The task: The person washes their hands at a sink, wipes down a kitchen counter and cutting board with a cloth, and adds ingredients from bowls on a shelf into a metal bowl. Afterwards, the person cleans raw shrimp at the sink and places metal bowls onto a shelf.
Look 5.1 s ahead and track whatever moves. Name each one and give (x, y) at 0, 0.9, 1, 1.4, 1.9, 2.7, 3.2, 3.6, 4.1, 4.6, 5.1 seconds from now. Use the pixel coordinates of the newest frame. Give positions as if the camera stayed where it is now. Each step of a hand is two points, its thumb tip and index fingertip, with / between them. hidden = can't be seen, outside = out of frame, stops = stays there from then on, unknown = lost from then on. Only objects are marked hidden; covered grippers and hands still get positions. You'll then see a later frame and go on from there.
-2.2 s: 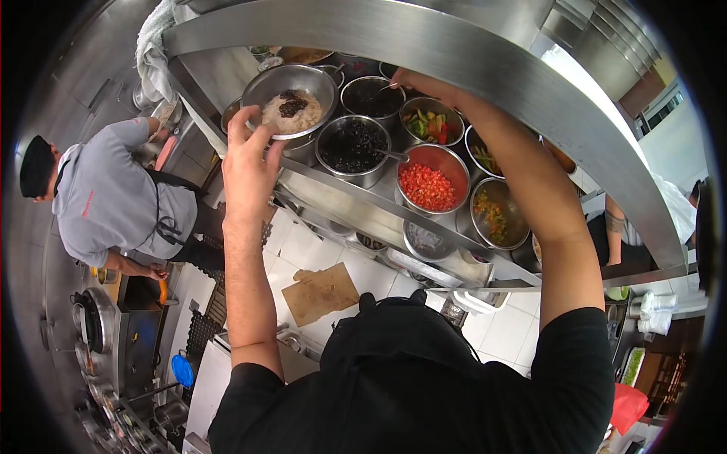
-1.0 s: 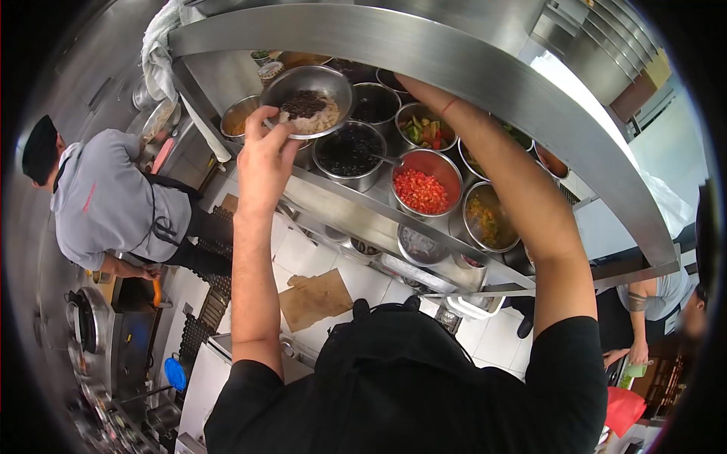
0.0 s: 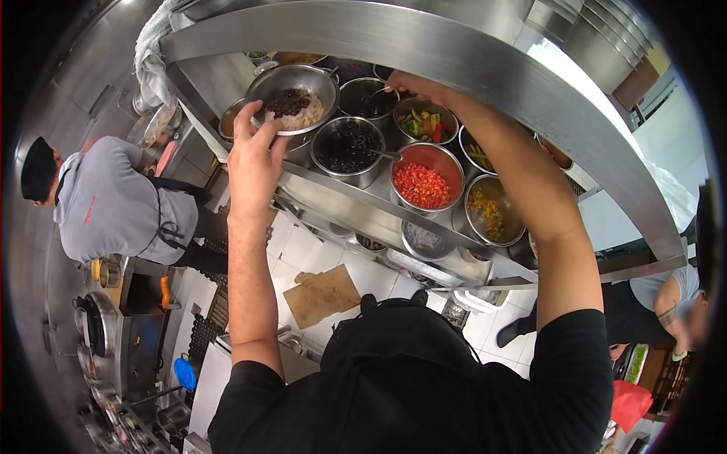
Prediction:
small steel bowl of meat and black beans: (291, 101) (307, 95) (305, 95) (287, 114) (301, 252) outside outside outside outside outside outside
metal spoon: (376, 94) (326, 66) (325, 62) hidden hidden hidden hidden hidden hidden hidden hidden
left hand: (285, 139)/(279, 126) (299, 138)/(291, 127) (297, 141)/(289, 129) (282, 166)/(275, 152) (327, 318)/(326, 316) outside outside outside outside outside outside
right hand: (394, 63)/(389, 67) (364, 63)/(358, 55) (363, 64)/(359, 56) (394, 52)/(397, 50) (313, 97)/(315, 83) (431, 428)/(421, 425) outside outside outside outside outside

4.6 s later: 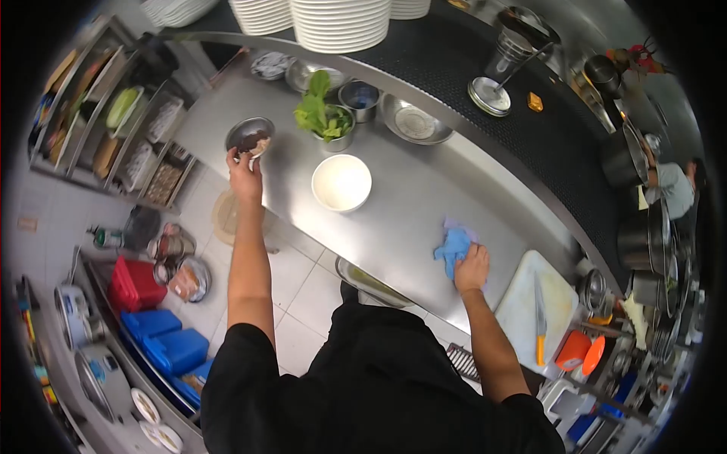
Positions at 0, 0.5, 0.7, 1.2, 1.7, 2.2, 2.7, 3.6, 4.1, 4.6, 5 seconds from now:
small steel bowl of meat and black beans: (250, 138) (262, 123) stops
blue and purple cloth: (456, 246) (441, 255) (421, 264) (429, 306) (412, 268) (489, 285) (509, 294) (509, 294) (509, 294) (473, 274) (604, 248)
stack of steel bowls with scraps: (593, 291) (593, 291) (593, 291) (593, 291) (593, 291) (593, 291) (594, 289) (572, 270) (517, 260) (392, 252) (398, 250)
left hand: (256, 160)/(252, 154) (260, 178)/(245, 167) (311, 255)/(311, 246) (420, 304)/(431, 286) (406, 261)/(384, 230) (479, 280)/(475, 247) (584, 244)/(574, 234) (577, 248)/(574, 248) (511, 275)/(500, 267) (385, 273)/(377, 268) (389, 269)/(380, 268)
right hand: (462, 259)/(471, 245) (435, 271)/(451, 256) (420, 278)/(434, 264) (445, 295)/(434, 283) (463, 381)/(470, 373) (533, 390)/(531, 385) (593, 302)/(585, 306) (592, 271)/(589, 269) (564, 266)/(554, 261) (466, 272)/(470, 253) (600, 243)/(602, 243)

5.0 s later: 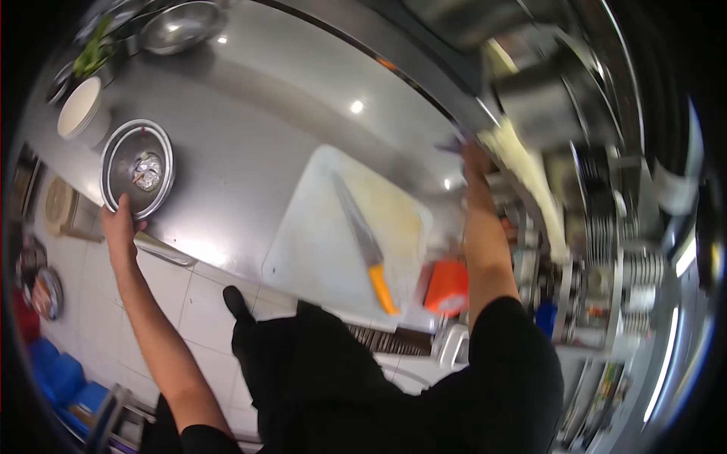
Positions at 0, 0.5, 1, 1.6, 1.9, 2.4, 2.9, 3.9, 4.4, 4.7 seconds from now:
blue and purple cloth: (463, 148) (455, 141) (342, 121) (387, 136) (196, 146) (349, 108) (178, 252) (331, 233) stops
stack of steel bowls with scraps: (137, 169) (129, 174) (131, 173) (117, 326) (101, 324) (94, 321) (101, 298) (460, 187) (459, 201) (459, 201)
left hand: (123, 193)/(121, 198) (114, 197)/(113, 201) (116, 198)/(118, 200) (114, 347)/(111, 341) (102, 348)/(99, 341) (93, 345)/(86, 330) (93, 319)/(91, 303) (448, 183)/(443, 185) (448, 208)/(431, 200) (435, 330)/(426, 321)
right hand: (455, 141)/(461, 143) (448, 124)/(448, 127) (361, 123)/(358, 107) (366, 140)/(370, 135) (185, 172)/(180, 148) (344, 133)/(350, 124) (172, 260)/(168, 256) (414, 428)/(414, 428) (374, 431)/(369, 432) (408, 412)/(403, 411)

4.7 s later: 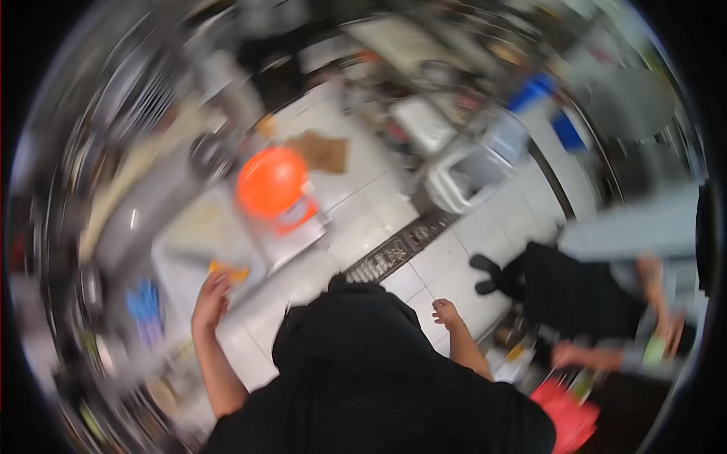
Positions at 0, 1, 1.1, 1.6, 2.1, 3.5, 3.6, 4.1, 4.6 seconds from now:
left hand: (226, 281)/(228, 275) (320, 294)/(318, 297) (351, 268)/(346, 270) (420, 176)/(409, 172) (471, 27)/(450, 14) outside outside outside outside
right hand: (432, 303)/(432, 303) (445, 294)/(448, 298) (456, 307)/(458, 305) (525, 208)/(521, 209) (516, 173)/(513, 175) unknown

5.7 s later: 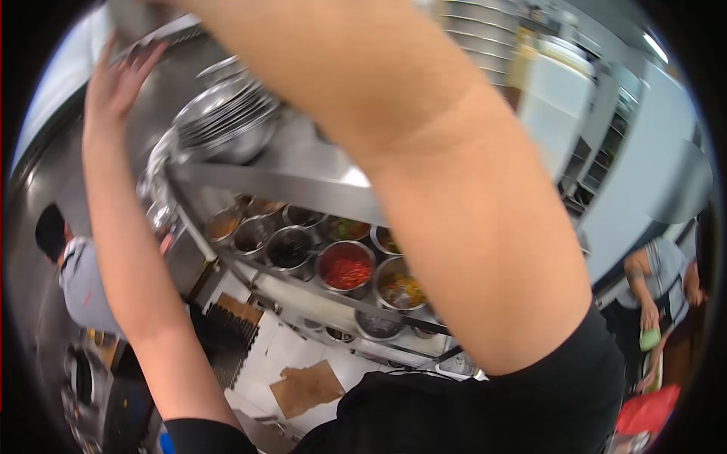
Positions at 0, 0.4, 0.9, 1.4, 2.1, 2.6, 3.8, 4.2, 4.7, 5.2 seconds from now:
tall steel pot: (139, 11) (392, 28) (540, 132) (575, 175) (550, 195) (529, 157) (532, 106) (537, 126) stops
wide steel pot: (136, 32) hidden (694, 260) (588, 200) (550, 197) (531, 154) (519, 120) (513, 113) (518, 117) (518, 117)
right hand: (119, 2)/outside (618, 272)/(591, 215) (656, 283)/(650, 270) (600, 205)/(599, 201) (560, 188)/(562, 191) (540, 155)/(540, 155) (540, 103)/(541, 106) (537, 118)/(538, 120) (532, 108)/(532, 107) (509, 108)/(512, 112)

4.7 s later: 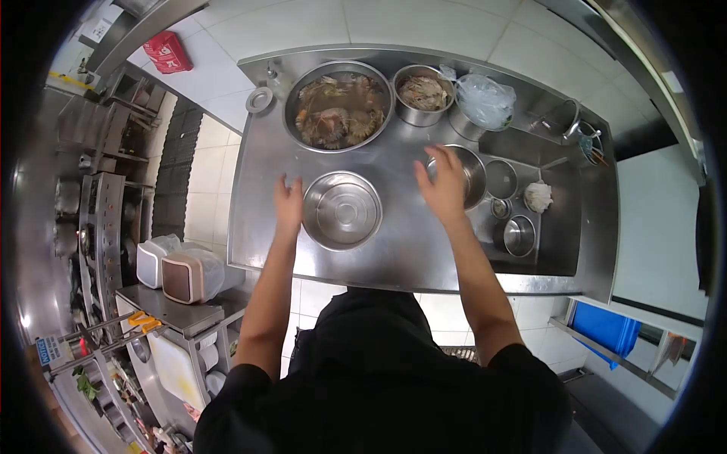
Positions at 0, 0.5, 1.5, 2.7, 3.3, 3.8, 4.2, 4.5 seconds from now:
handful of raw shrimp: (337, 126) (337, 133) (344, 134) (344, 154) (350, 204) (355, 222) stops
handful of raw shrimp: (341, 95) (341, 95) (341, 95) (341, 95) (341, 95) (337, 109) (343, 135) (343, 131)
left hand: (300, 179)/(284, 170) (323, 110)/(305, 111) (330, 106)/(336, 119) (318, 135)/(320, 131) (327, 216)/(322, 208) (324, 99)/(298, 92) (336, 102)/(327, 108) (331, 108)/(330, 116)
right hand: (417, 165)/(428, 148) (332, 118)/(358, 109) (328, 110)/(341, 115) (322, 129)/(323, 131) (340, 210)/(348, 204) (343, 100)/(368, 94) (332, 104)/(344, 107) (327, 102)/(329, 110)

